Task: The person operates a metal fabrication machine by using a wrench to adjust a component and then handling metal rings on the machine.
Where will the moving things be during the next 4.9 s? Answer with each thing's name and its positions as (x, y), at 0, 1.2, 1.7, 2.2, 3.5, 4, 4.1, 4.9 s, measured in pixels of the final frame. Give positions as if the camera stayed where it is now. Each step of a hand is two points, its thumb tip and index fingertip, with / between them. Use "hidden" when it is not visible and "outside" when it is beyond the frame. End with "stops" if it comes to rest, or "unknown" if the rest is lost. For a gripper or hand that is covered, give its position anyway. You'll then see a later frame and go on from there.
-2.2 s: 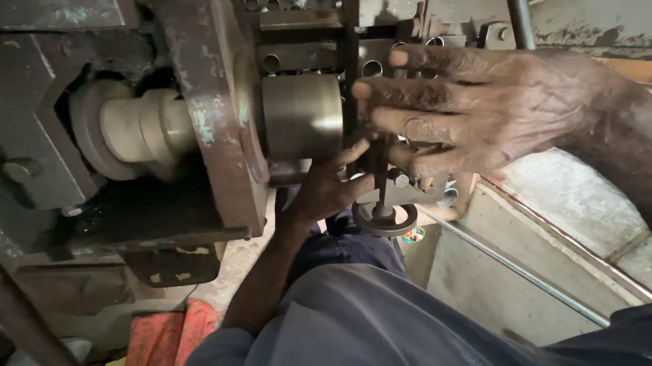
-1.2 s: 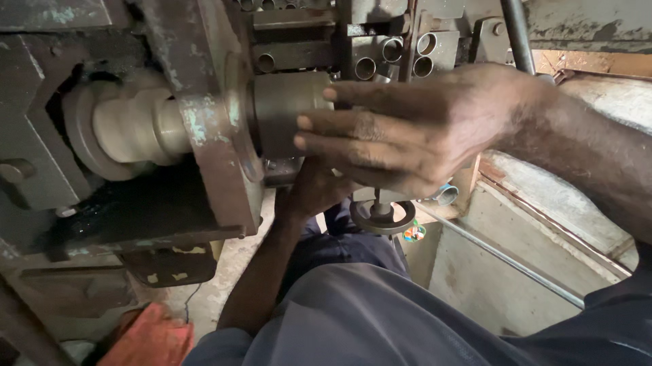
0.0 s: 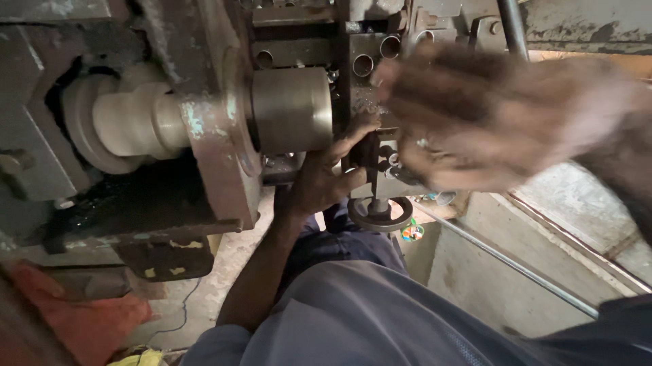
L-shaped steel hex key: hidden (523, 137) (445, 140) (435, 142) (440, 133) (516, 152) (510, 157) (425, 174)
left hand: (363, 173)/(373, 128) (377, 189)/(376, 141) (369, 185)/(378, 142) (370, 184)/(379, 141) (371, 183)/(377, 137) (370, 182)/(377, 135) (371, 183)/(377, 137) (366, 182)/(379, 129)
right hand: (426, 133)/(417, 123) (531, 140)/(552, 129) (459, 133)/(477, 126) (451, 134)/(466, 127) (458, 125)/(469, 120) (546, 148)/(542, 145) (541, 152)/(537, 151) (420, 177)/(424, 162)

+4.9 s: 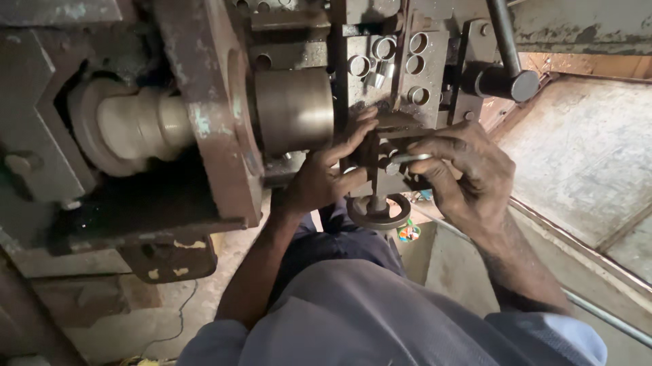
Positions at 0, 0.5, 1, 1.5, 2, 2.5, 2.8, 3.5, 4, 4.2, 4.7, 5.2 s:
L-shaped steel hex key: (418, 158) (420, 147) (423, 135) (426, 122) (417, 154) (426, 154) (544, 148) (484, 212) (455, 243) stops
double open-ended wrench: hidden hidden (389, 171) (389, 171) (389, 171) (389, 171) (389, 171) (389, 171) (381, 166) (384, 167) (415, 187) (438, 211)
left hand: (362, 173)/(372, 122) (365, 166)/(370, 117) (359, 158)/(360, 115) (364, 149)/(363, 100) (355, 153)/(358, 95) (361, 149)/(357, 98) (338, 166)/(336, 140) (388, 162)/(378, 148) (377, 154)/(376, 137) (371, 147)/(371, 131) (362, 143)/(370, 129) (370, 145)/(375, 134)
right hand: (413, 162)/(416, 147) (411, 165)/(410, 146) (416, 159)/(408, 145) (418, 122)/(445, 99) (392, 149)/(417, 128) (392, 155)/(426, 120) (592, 109)/(541, 127) (435, 155)/(441, 147) (410, 168)/(414, 158) (409, 176)/(417, 163) (413, 205)/(413, 191) (424, 229)/(421, 213)

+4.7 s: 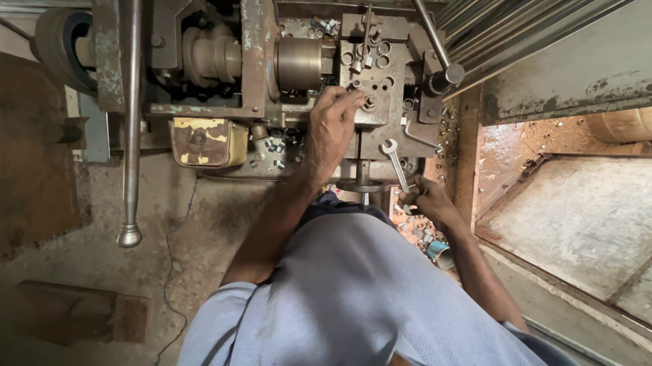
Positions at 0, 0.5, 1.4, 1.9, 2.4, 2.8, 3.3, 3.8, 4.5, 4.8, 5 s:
double open-ended wrench: (400, 175) (413, 164) (400, 160) (371, 144) (383, 137) (382, 138) (375, 141) (365, 143) (367, 142) (362, 143) (361, 144)
left hand: (354, 100)/(359, 92) (359, 104)/(363, 98) (345, 106)/(360, 89) (340, 120)/(344, 92) (347, 114)/(351, 84) (348, 117)/(349, 85) (347, 120)/(348, 83) stops
right hand: (401, 194)/(401, 186) (405, 187)/(402, 177) (401, 173)/(392, 180) (375, 156)/(370, 165) (387, 148)/(382, 150) (383, 145)/(385, 160) (376, 154)/(374, 146) (363, 150)/(355, 147) (365, 147)/(357, 147) (359, 149)/(353, 143) (357, 150)/(348, 150)

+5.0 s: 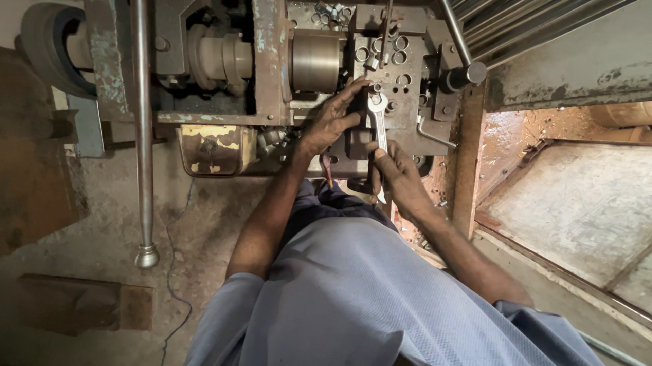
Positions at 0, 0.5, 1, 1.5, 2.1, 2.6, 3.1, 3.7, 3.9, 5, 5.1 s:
double open-ended wrench: (382, 144) (370, 139) (349, 137) (348, 134) (458, 150) (439, 133) (488, 155) hidden hidden hidden hidden
long steel lever with ball end: (143, 110) (143, 110) (143, 110) (143, 110) (143, 110) (143, 110) (143, 110) (141, 128) (140, 122) (150, 125) (151, 128)
steel feed lever with round hub: (453, 24) (453, 24) (453, 24) (453, 24) (453, 24) (453, 24) (453, 24) (453, 24) (453, 24) (480, 21) (483, 20)
left hand: (362, 121)/(367, 80) (358, 119)/(366, 79) (348, 114)/(361, 79) (336, 113)/(363, 81) (348, 143)/(340, 119) (254, 229)/(238, 209) (183, 227)/(123, 217) (189, 214)/(155, 211) (191, 214)/(156, 209) (182, 224)/(186, 234) (183, 222)/(183, 234)
right hand: (378, 151)/(366, 150) (361, 136)/(363, 164) (331, 141)/(337, 159) (325, 135)/(327, 153) (439, 157)/(438, 153) (434, 137)/(440, 125) (474, 158)/(469, 157) (395, 162)/(393, 163) (428, 165)/(429, 162) unknown

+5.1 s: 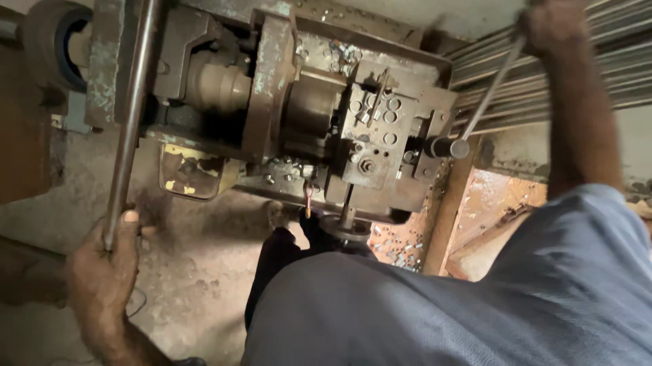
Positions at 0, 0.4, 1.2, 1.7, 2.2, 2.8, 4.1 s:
long steel lever with ball end: (130, 122) (140, 117) (140, 100) (136, 97) (117, 82) (84, 81) (80, 71)
steel feed lever with round hub: (493, 86) (527, 156) (470, 190) (455, 203) (445, 208) (435, 221) (438, 226)
dark metal handwheel: (345, 229) (345, 229) (345, 229) (345, 229) (345, 229) (345, 229) (334, 221)
lathe slide with bolted tool post: (367, 164) (365, 157) (358, 140) (359, 146) (362, 150) (353, 153) (357, 169)
left hand: (135, 217)/(135, 226) (139, 205)/(130, 204) (129, 214)/(114, 177) (130, 221)/(110, 180) (17, 198)/(24, 176) outside outside
right hand: (539, 33)/(545, 23) (550, 166)/(571, 166) (448, 251)/(450, 255) (430, 257)/(432, 263) (421, 238)/(438, 251) (410, 201)/(443, 194) (339, 238)/(330, 240)

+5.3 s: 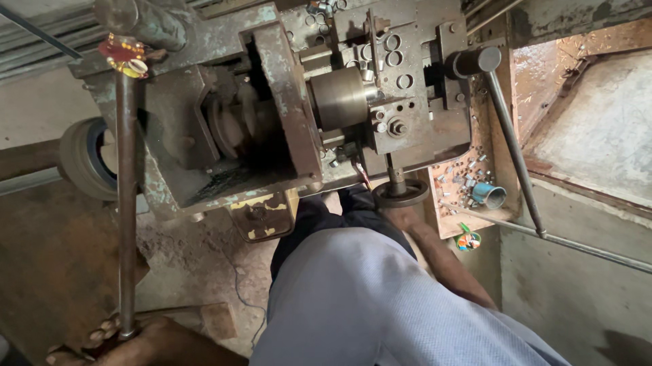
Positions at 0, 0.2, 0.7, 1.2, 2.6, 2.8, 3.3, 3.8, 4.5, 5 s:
left hand: (69, 359)/(65, 337) (69, 360)/(65, 337) (63, 360)/(58, 336) (62, 360)/(59, 335) (65, 361)/(59, 334) (66, 361)/(60, 334) (103, 341)/(71, 337) (111, 340)/(73, 345) (115, 342)/(71, 356) (112, 339)/(69, 355)
right hand: (380, 197)/(379, 193) (372, 210)/(375, 214) (394, 210)/(391, 218) (417, 208)/(415, 208) (385, 203)/(385, 198) (382, 207)/(378, 208) (392, 213)/(385, 213) (416, 205)/(397, 214) (429, 195)/(411, 203) (434, 192)/(418, 193)

